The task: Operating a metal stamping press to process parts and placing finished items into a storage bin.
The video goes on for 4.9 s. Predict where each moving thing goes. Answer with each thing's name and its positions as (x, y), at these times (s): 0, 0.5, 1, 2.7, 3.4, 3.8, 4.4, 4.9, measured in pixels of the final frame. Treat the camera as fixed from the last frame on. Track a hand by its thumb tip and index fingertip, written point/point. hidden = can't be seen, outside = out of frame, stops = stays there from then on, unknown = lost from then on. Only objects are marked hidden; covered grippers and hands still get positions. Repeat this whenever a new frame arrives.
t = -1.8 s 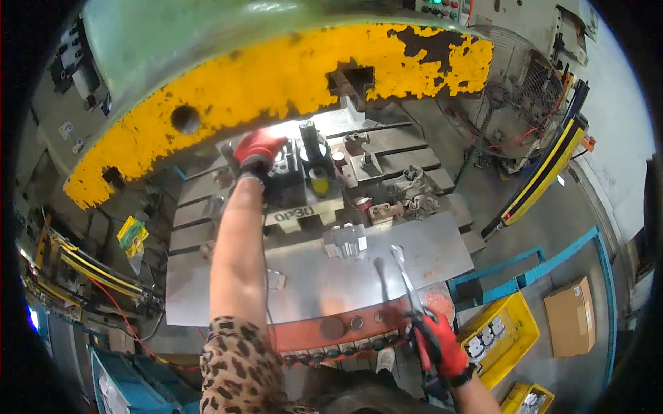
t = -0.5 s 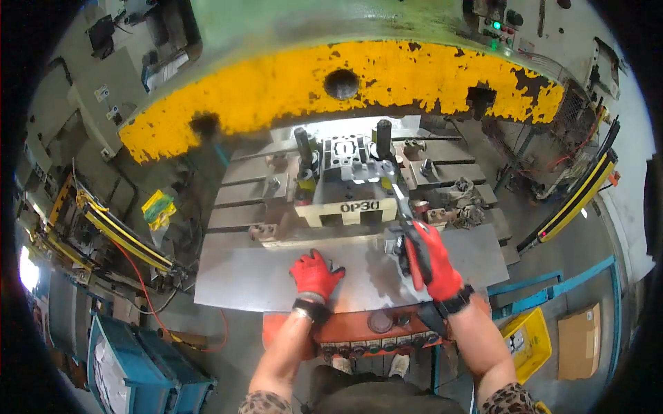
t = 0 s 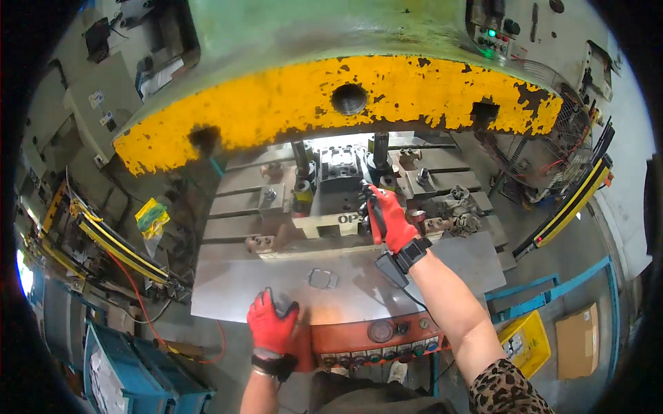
red-handled metal pliers: (369, 191) (368, 189) (471, 260) hidden (488, 335) (461, 316) (436, 278) (439, 293)
left hand: (297, 309)/(267, 288) (287, 310)/(259, 292) (240, 337)/(231, 330) (300, 340)/(296, 338) (354, 165)/(326, 158) (355, 153)/(334, 153) (344, 207)/(320, 171) (335, 283)/(311, 259)
right hand: (371, 185)/(370, 200) (368, 179)/(370, 198) (462, 281)/(462, 272) (465, 314)/(465, 308) (484, 352)/(484, 346) (464, 339)/(463, 327) (438, 291)/(433, 281) (447, 307)/(433, 303)

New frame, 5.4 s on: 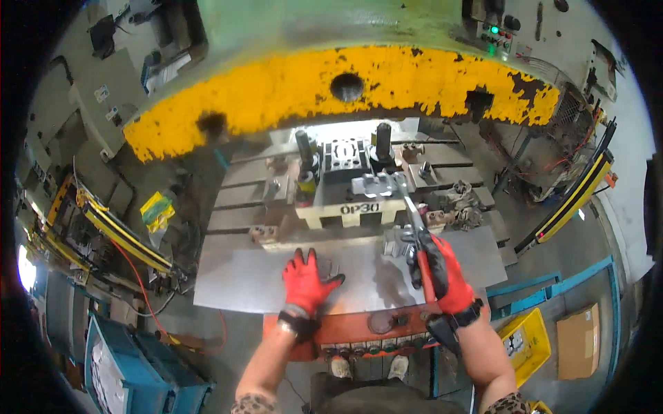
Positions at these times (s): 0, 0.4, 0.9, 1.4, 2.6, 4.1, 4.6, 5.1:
red-handled metal pliers: (417, 226) (377, 178) (366, 179) (359, 175) (485, 268) hidden hidden (486, 346)
small metal plate: (373, 185) (343, 149) (345, 150) (345, 150) (343, 152) (343, 152) (343, 152) (327, 195)
left hand: (338, 281)/(309, 250) (275, 304)/(250, 286) (268, 306)/(247, 289) (258, 308)/(240, 293) (250, 334)/(244, 327) (285, 341)/(287, 340) (331, 174)/(308, 164) (360, 142)/(341, 140)
right hand: (427, 243)/(415, 248) (384, 175)/(378, 186) (370, 173)/(365, 187) (364, 166)/(356, 185) (480, 285)/(477, 278) (468, 315)/(466, 307) (465, 321)/(467, 313) (475, 353)/(481, 345)

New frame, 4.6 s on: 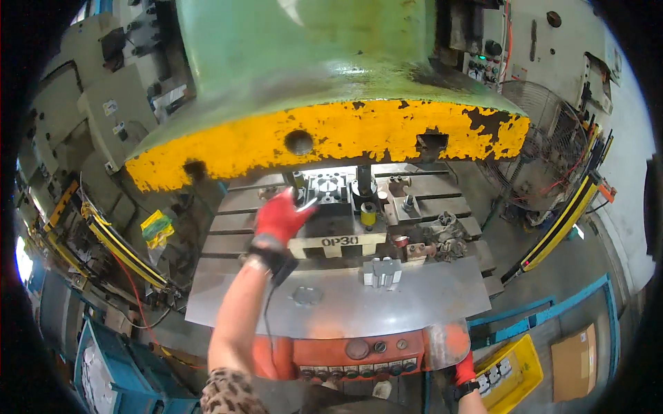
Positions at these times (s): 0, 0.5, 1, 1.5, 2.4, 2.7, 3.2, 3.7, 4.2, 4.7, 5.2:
red-handled metal pliers: hidden (471, 373) (405, 301) (409, 309) (346, 212) (345, 212) (363, 223) (468, 366) hidden hidden hidden
small metal plate: (327, 186) (310, 227) (293, 271) (296, 281) (302, 295) stops
small metal plate: (382, 268) (382, 268) (382, 268) (379, 265) (326, 185) stops
left hand: (313, 208)/(293, 197) (345, 176)/(328, 174) (305, 279)/(285, 252) (319, 297)/(296, 278) (311, 310)/(282, 281) (274, 321)/(247, 299) (243, 335)/(223, 321) (270, 353)/(270, 347) (273, 345)/(276, 341) (273, 344)/(280, 343) (247, 307)/(236, 304)
right hand: (451, 349)/(453, 341) (459, 381)/(466, 372) (410, 326)/(408, 307) (416, 320)/(403, 315) (352, 208)/(347, 223) (351, 206)/(346, 225) (364, 236)/(371, 234) (472, 350)/(469, 348) unknown

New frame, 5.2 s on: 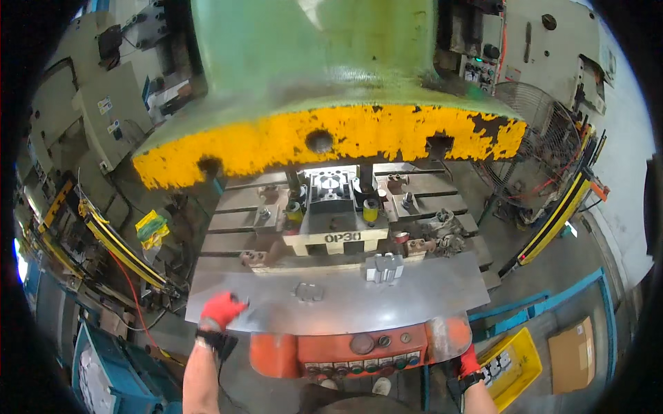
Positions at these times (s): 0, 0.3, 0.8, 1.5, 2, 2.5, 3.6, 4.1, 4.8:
red-handled metal pliers: hidden (459, 374) (463, 359) (416, 292) (407, 285) (351, 209) (345, 206) (343, 211) (463, 365)
small metal plate: (329, 184) (329, 184) (318, 225) (302, 284) (305, 288) stops
small metal plate: (384, 263) (384, 263) (384, 263) (384, 263) (374, 243) (331, 182) stops
left hand: (249, 305)/(237, 303) (320, 194)/(296, 186) (345, 168)/(325, 165) (313, 289)/(288, 267) (325, 295)/(295, 272) (217, 325)/(190, 307) (263, 336)/(245, 323) (264, 333)/(247, 319) (273, 346)/(277, 342)
right hand: (455, 341)/(453, 335) (462, 359)/(467, 355) (455, 367)/(460, 354) (420, 319)/(417, 300) (411, 303)/(401, 292) (358, 208)/(351, 217) (341, 203)/(342, 218) (344, 214)/(350, 225) (467, 349)/(466, 348)

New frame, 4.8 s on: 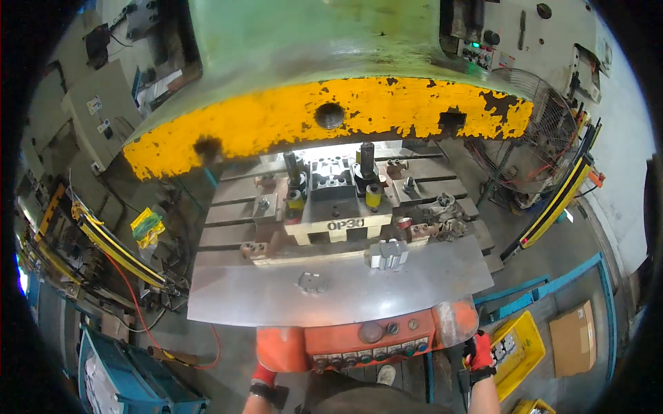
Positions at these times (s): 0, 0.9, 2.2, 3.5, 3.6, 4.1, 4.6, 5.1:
red-handled metal pliers: (469, 350) hidden (471, 330) (391, 236) (369, 211) (347, 194) (365, 213) (469, 351)
small metal plate: (330, 168) hidden hidden (305, 281) (312, 282) stops
small metal plate: (387, 249) (387, 249) (387, 249) (357, 198) (335, 171) (327, 167) stops
left hand: (278, 339)/(281, 334) (278, 340)/(284, 338) (346, 163)/(328, 156) (314, 293)/(289, 275) (288, 308)/(264, 290) (252, 342)/(231, 332) (246, 337)/(229, 328) (285, 339)/(278, 333)
right hand: (473, 333)/(471, 333) (457, 326)/(457, 317) (464, 342)/(468, 334) (400, 259)/(389, 252) (377, 223)/(369, 219) (350, 192)/(347, 205) (362, 233)/(370, 222) (474, 332)/(473, 333)

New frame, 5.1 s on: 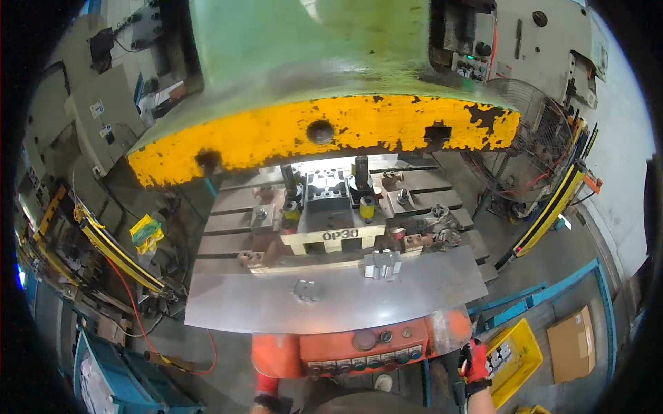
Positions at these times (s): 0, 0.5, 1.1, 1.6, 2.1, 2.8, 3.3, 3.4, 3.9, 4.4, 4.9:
red-handled metal pliers: (464, 359) hidden hidden (477, 340) (407, 301) (421, 297) (377, 220) (361, 210) (344, 210) stops
small metal plate: (324, 181) (324, 181) (324, 181) (324, 181) (319, 218) (311, 275) (307, 286) stops
small metal plate: (382, 260) (382, 260) (382, 260) (382, 260) (382, 260) (385, 258) (343, 186) (329, 177) stops
left hand: (280, 346)/(274, 341) (281, 344)/(275, 342) (284, 355)/(278, 357) (272, 236)/(256, 228) (346, 177)/(322, 176) (318, 280)/(297, 249) (324, 295)/(298, 275) (320, 298)/(294, 274) (268, 322)/(245, 306) (268, 326)/(247, 312) (267, 330)/(247, 317)
right hand: (470, 341)/(468, 341) (450, 333)/(450, 327) (451, 333)/(449, 326) (472, 343)/(478, 340) (408, 314)/(407, 307) (423, 322)/(418, 308) (383, 232)/(378, 240) (372, 214)/(367, 224) (345, 202)/(340, 218) (342, 206)/(341, 211) (340, 207)/(340, 210)

